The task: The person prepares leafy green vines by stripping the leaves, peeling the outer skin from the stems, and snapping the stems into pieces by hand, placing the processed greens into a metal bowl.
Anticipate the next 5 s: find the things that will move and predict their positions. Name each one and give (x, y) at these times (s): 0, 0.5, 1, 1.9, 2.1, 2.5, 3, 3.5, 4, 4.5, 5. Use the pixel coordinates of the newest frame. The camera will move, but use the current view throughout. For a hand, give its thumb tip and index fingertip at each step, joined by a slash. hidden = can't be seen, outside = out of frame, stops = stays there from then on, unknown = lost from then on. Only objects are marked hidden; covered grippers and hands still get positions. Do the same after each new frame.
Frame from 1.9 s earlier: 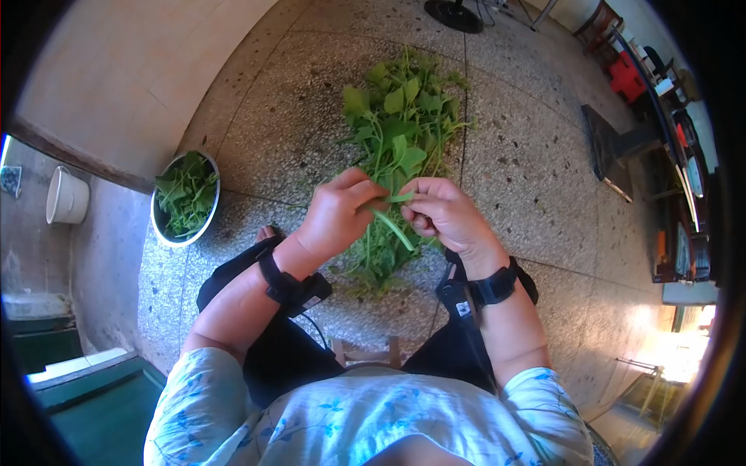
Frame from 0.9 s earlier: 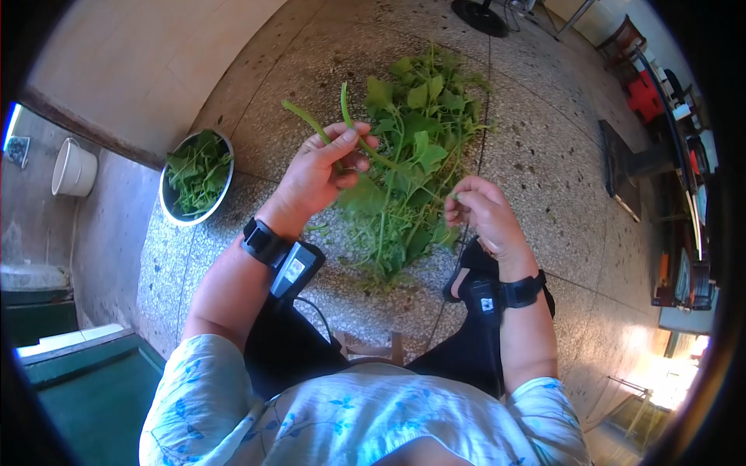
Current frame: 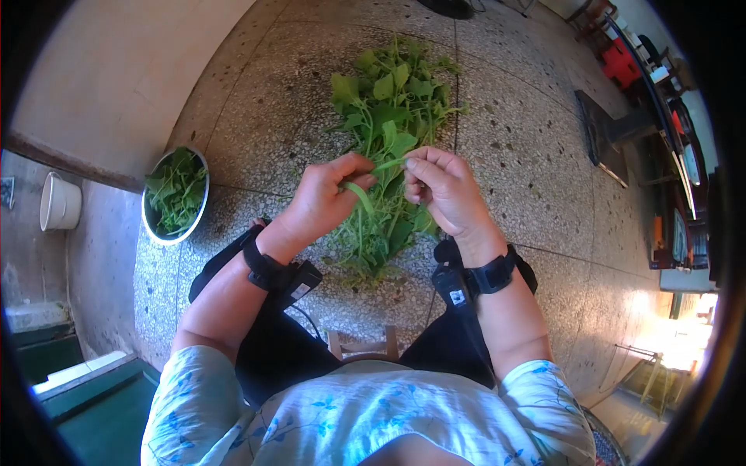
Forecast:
short green stem piece: (361, 197) (304, 152) (255, 134) (309, 165) (251, 130) (294, 144) (304, 130) (322, 139) (213, 149) hidden hidden
long green stem: (388, 165) (356, 145) (338, 137) (353, 156) (328, 140) (346, 169) (346, 184) (356, 192) (399, 209) (353, 185) (373, 187)
left hand: (367, 182)/(373, 171) (358, 158)/(358, 160) (308, 131)/(314, 131) (349, 161)/(360, 155) (299, 128)/(308, 123) (329, 145)/(333, 142) (338, 153)/(339, 151) (355, 175)/(358, 172) (201, 174)/(195, 165) (328, 199)/(327, 185) (342, 185)/(350, 171)
right hand: (412, 160)/(408, 166) (420, 165)/(419, 169) (510, 139)/(500, 134) (414, 167)/(415, 176) (433, 170)/(434, 180) (399, 188)/(393, 177) (361, 206)/(364, 204) (387, 178)/(390, 177) (407, 217)/(407, 208) (376, 191)/(367, 190) (394, 192)/(389, 188)

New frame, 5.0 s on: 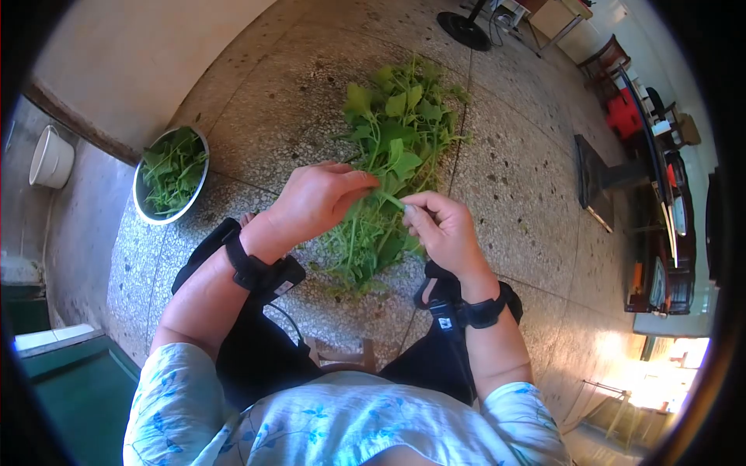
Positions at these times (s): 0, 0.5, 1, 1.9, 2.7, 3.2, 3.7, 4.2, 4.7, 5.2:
long green stem: (390, 199) (399, 188) (335, 128) (424, 219) (393, 185) (331, 122) (418, 216) (422, 206) (348, 156) (382, 194)
left hand: (361, 192)/(371, 181) (386, 206)/(394, 200) (308, 115)/(326, 109) (395, 216)/(404, 213) (392, 191)/(394, 187) (331, 131)/(340, 118) (386, 211)/(395, 205) (417, 209)/(422, 199) (327, 119)/(330, 125) (361, 153)/(369, 155)
right hand: (410, 208)/(405, 203) (421, 205)/(414, 212) (472, 203)/(468, 206) (444, 230)/(439, 235) (476, 211)/(475, 215) (549, 210)/(539, 223) (453, 238)/(444, 239) (426, 210)/(419, 218) (409, 234)/(412, 244) (402, 224)/(392, 217)

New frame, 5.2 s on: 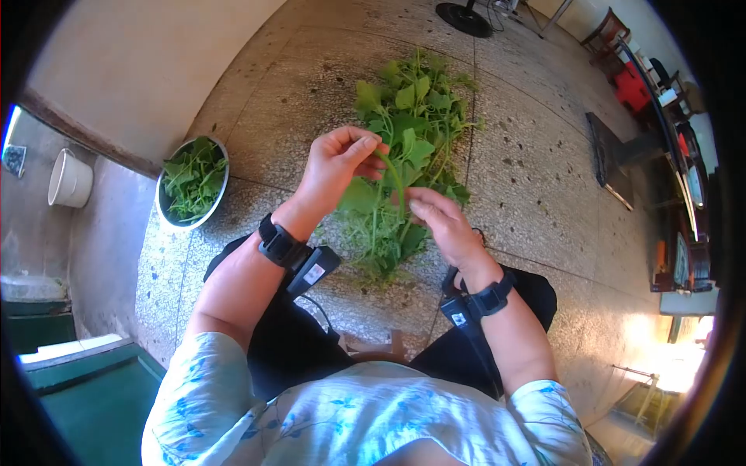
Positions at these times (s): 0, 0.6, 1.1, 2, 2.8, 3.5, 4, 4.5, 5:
long green stem: (394, 176) (392, 185) (335, 167) hidden hidden hidden hidden hidden hidden
long leafy vine: hidden hidden hidden (368, 179) (431, 115) (508, 114) (408, 102) (357, 133) (357, 133)
green leaf stalk: hidden hidden hidden hidden hidden (351, 199) (340, 167) (388, 167) (365, 152)
left hand: (370, 138)/(378, 140) (376, 189)/(383, 174) (333, 173)/(333, 173) (342, 172)/(341, 173) (413, 166)/(415, 166) (387, 214)/(386, 208) (338, 176)/(338, 166) (383, 179)/(383, 170) (342, 125)/(354, 121)
right hand: (416, 203)/(406, 198) (414, 186)/(411, 191) (387, 194)/(387, 203) (472, 200)/(463, 177) (438, 207)/(441, 209) (483, 136)/(470, 146) (433, 120)/(447, 111) (397, 168)/(392, 180) (407, 174)/(400, 184)

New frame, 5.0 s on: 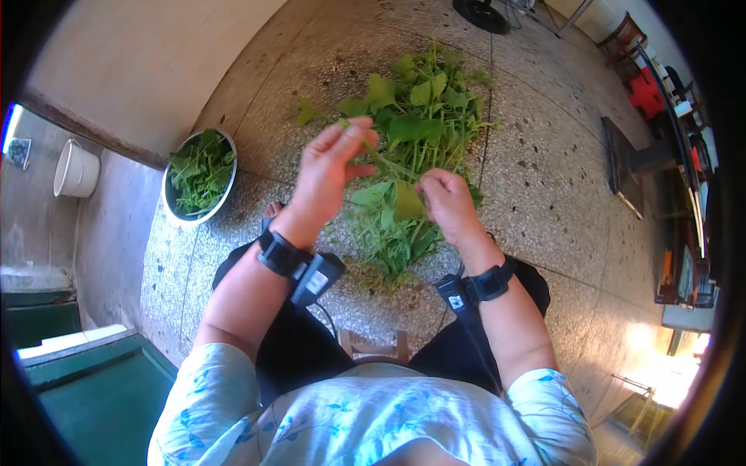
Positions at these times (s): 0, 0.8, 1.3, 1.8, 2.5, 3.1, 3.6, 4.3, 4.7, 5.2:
green leaf stalk: (380, 158) (384, 171) (414, 199) (389, 175) (419, 200) (416, 194) (430, 212) (375, 176) (367, 168) (391, 211)
left hand: (357, 130)/(369, 125) (358, 155)/(360, 154) (407, 208)/(409, 195) (361, 149)/(365, 143) (405, 209)/(412, 200) (410, 192)/(411, 184) (418, 218)/(424, 207) (363, 154)/(365, 150) (337, 137)/(336, 144) (379, 210)/(386, 198)
right hand: (423, 182)/(415, 192) (424, 211)/(420, 197) (426, 200)/(423, 202) (452, 199)/(454, 206) (428, 209)/(424, 204) (440, 197)/(436, 203) (439, 206)/(435, 214) (439, 217)/(442, 208) (387, 231)/(383, 222) (398, 226)/(399, 217)

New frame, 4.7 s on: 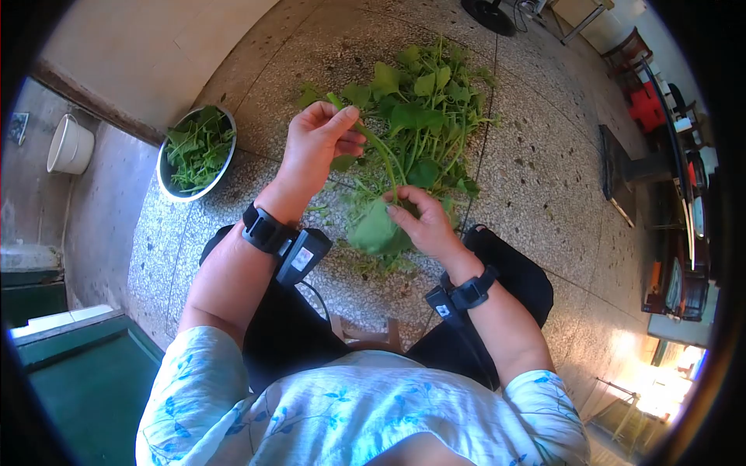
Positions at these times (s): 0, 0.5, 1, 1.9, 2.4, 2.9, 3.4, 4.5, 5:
long leafy vine: (366, 132) (366, 132) (366, 132) (366, 132) (366, 132) (366, 132) (366, 132) (366, 132) (378, 141)
green leaf stalk: (378, 144) (399, 188) (404, 174) (408, 188) (412, 204) (396, 195) (370, 201) hidden hidden
left hand: (351, 111)/(349, 117) (387, 186)/(394, 174) (401, 171)/(402, 171) (391, 174)/(397, 162) (387, 194)/(394, 187) (398, 197)/(395, 199) (369, 192)/(368, 190) (308, 155)/(306, 155) (399, 156)/(395, 159)
right hand: (392, 209)/(388, 201) (405, 204)/(406, 195) (418, 189)/(415, 175) (425, 164)/(414, 171) (414, 178)/(405, 189) (421, 166)/(415, 167) (386, 179)/(382, 174) (449, 206)/(455, 212) (484, 235)/(478, 214)

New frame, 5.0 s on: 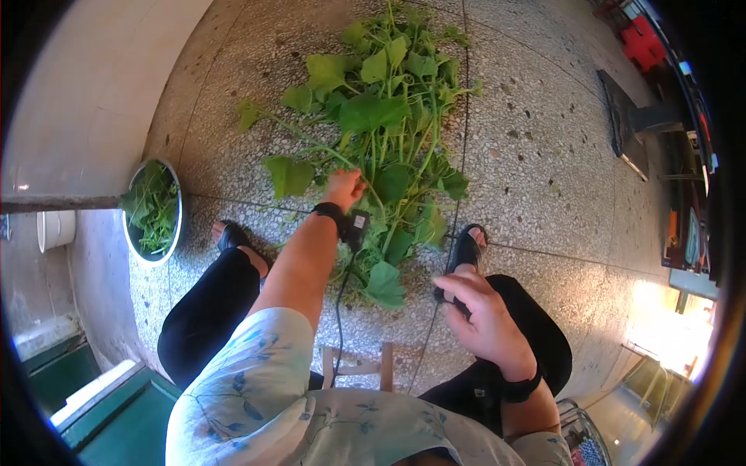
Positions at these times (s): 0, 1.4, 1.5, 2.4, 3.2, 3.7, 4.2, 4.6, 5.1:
long leafy vine: (332, 153) (490, 224) (564, 242) (532, 198) (458, 199) (369, 173) (475, 175) (477, 144) (556, 190)
left hand: (357, 167)/(354, 171) (426, 335)/(415, 348) (380, 314)/(368, 329) (405, 110)/(394, 112) (559, 124)/(572, 62) unknown
right hand: (454, 306)/(444, 282) (502, 294)/(460, 268) (577, 295)/(551, 264) (482, 314)/(449, 315) (417, 312)/(409, 315) (420, 272)/(420, 274) (470, 224)/(453, 217) (481, 255)/(467, 259) (554, 243)/(526, 231)

